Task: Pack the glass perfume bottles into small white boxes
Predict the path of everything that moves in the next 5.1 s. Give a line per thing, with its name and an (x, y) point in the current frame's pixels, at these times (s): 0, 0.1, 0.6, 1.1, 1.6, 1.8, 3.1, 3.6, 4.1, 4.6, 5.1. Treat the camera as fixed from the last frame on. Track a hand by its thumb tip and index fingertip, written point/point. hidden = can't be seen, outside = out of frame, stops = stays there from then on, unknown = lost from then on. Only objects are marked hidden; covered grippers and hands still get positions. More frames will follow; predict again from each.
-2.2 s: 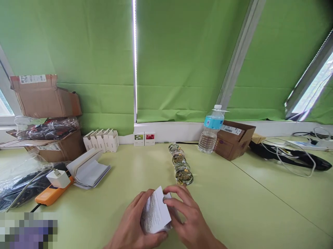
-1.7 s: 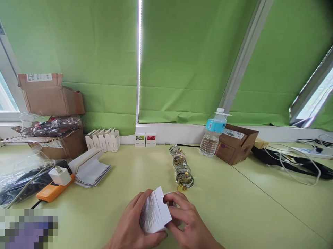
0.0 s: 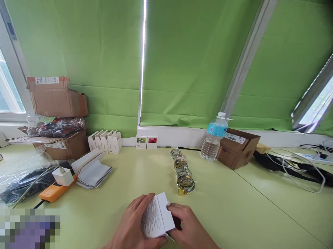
white printed perfume box: (157, 216) (157, 215) (160, 223) (162, 227) (161, 227) (161, 227) (119, 211) stops
round glass perfume bottle: hidden hidden hidden hidden hidden hidden (161, 222) (159, 222) (154, 221) (153, 218) (153, 218)
silver bottle cap: hidden hidden hidden hidden hidden hidden (177, 213) (182, 203) (172, 215) (170, 221) (170, 221)
left hand: (157, 240)/(156, 196) (157, 239)/(157, 196) outside/(163, 203) (157, 244)/(165, 211) outside/(164, 212) outside/(163, 212) outside/(164, 200) (160, 244)/(163, 207) (152, 231)/(159, 199) (156, 221)/(160, 208) (155, 221)/(162, 213)
right hand: (171, 227)/(171, 230) (171, 227)/(170, 230) (169, 234)/(165, 233) (164, 240)/(174, 235) (163, 241)/(173, 235) (164, 238)/(172, 234) (177, 218)/(174, 216) (175, 205)/(174, 200) (173, 222)/(165, 221) (160, 210)/(158, 200) (155, 206)/(155, 210)

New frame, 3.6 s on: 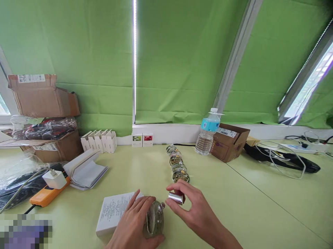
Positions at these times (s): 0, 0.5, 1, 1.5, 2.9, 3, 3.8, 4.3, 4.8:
round glass perfume bottle: (155, 218) (150, 217) (149, 214) (149, 214) (151, 214) (152, 215) (152, 213) (157, 205) (180, 185)
silver bottle cap: (176, 198) (168, 210) (166, 216) stops
small silver spray nozzle: hidden (153, 201) (153, 200) (153, 200) (171, 179) (164, 183) (174, 213) stops
left hand: (156, 238)/(159, 203) (149, 227)/(155, 195) (152, 217)/(156, 204) (151, 217)/(158, 209) (153, 219)/(156, 216) (153, 219)/(156, 215) (154, 217)/(155, 206) (154, 213)/(154, 196) (158, 219)/(158, 207)
right hand: (169, 200)/(168, 196) (169, 217)/(161, 217) (155, 206)/(153, 196) (151, 203)/(150, 206) (169, 183)/(165, 183) (168, 185)/(164, 184) (180, 213)/(176, 216) (166, 212)/(159, 198) (187, 189)/(184, 188)

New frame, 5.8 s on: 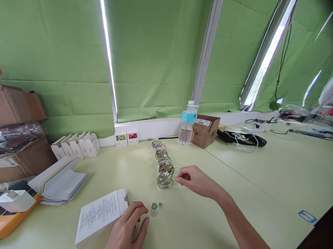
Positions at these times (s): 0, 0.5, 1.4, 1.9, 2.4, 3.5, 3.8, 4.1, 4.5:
white printed perfume box: (101, 216) (101, 216) (101, 216) (101, 216) (101, 216) (128, 209) (120, 205) (111, 208) (111, 208)
silver bottle cap: (154, 209) (162, 188) (165, 189) (167, 189) (167, 189) hidden hidden hidden hidden
small silver spray nozzle: (160, 205) (160, 205) (161, 204) (171, 192) (173, 193) hidden hidden hidden hidden
white cardboard insert: hidden hidden hidden hidden hidden (146, 204) (147, 192) (151, 186) (148, 197)
left hand: (147, 219)/(149, 215) (147, 219)/(149, 215) (148, 220)/(150, 217) (148, 220)/(150, 218) (149, 221)/(151, 218) (131, 226)/(136, 189) (124, 219)/(126, 184) (133, 231)/(124, 181) (128, 209)/(134, 190)
right hand: (174, 180)/(178, 186) (160, 195)/(159, 196) (161, 201)/(166, 209) (182, 197)/(180, 205) (179, 196)/(184, 204) (144, 206)/(147, 212) (159, 184)/(164, 194) (165, 178)/(169, 190) (165, 177)/(166, 190)

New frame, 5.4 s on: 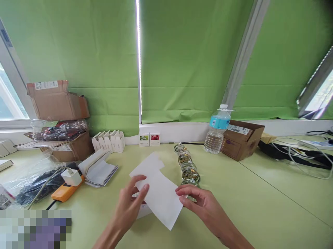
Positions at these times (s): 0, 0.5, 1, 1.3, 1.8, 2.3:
white cardboard insert: (158, 190) (123, 170) (107, 168) (98, 166) (102, 168) (101, 171)
left hand: (148, 187)/(146, 181) (115, 180)/(118, 166) unknown
right hand: (181, 197)/(177, 199) (182, 193)/(174, 184) (180, 194)/(173, 189) (180, 197)/(173, 192) (178, 201)/(172, 197) (177, 202)/(171, 200)

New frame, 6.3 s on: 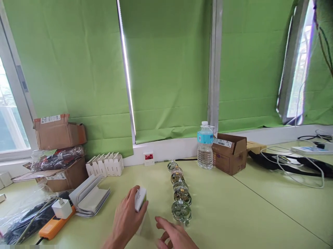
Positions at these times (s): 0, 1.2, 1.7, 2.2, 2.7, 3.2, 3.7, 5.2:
white perfume box with green picture: (140, 202) (147, 245) (149, 244) (144, 238) (145, 238) (146, 239) (146, 239) (152, 248)
left hand: (144, 201)/(140, 188) outside/(153, 230) outside/(153, 229) outside/(144, 220) outside/(149, 221) outside/(148, 221) outside/(150, 222) outside/(158, 240)
right hand: (157, 243)/(153, 219) outside/(152, 248) outside/(158, 244) (159, 236)/(153, 233) (154, 247)/outside (157, 242)/outside (154, 247)/(151, 246) outside

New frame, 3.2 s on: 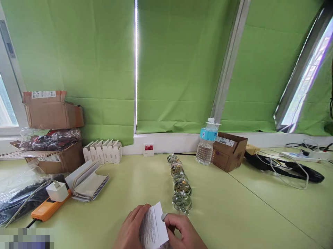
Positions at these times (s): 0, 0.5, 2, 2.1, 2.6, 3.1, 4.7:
white perfume box with green picture: (153, 228) (155, 228) (159, 237) (159, 237) (157, 237) (154, 237) (118, 216)
round glass perfume bottle with silver cap: hidden hidden hidden hidden hidden (167, 244) (159, 238)
left hand: (151, 245)/(150, 209) (151, 243)/(153, 210) outside/(161, 227) outside/(161, 227) outside/(161, 226) outside/(161, 224) unknown
right hand: (164, 230)/(168, 242) (162, 236)/(158, 234) (159, 248)/outside (160, 248)/outside outside outside/(165, 248) (166, 235)/(159, 222)

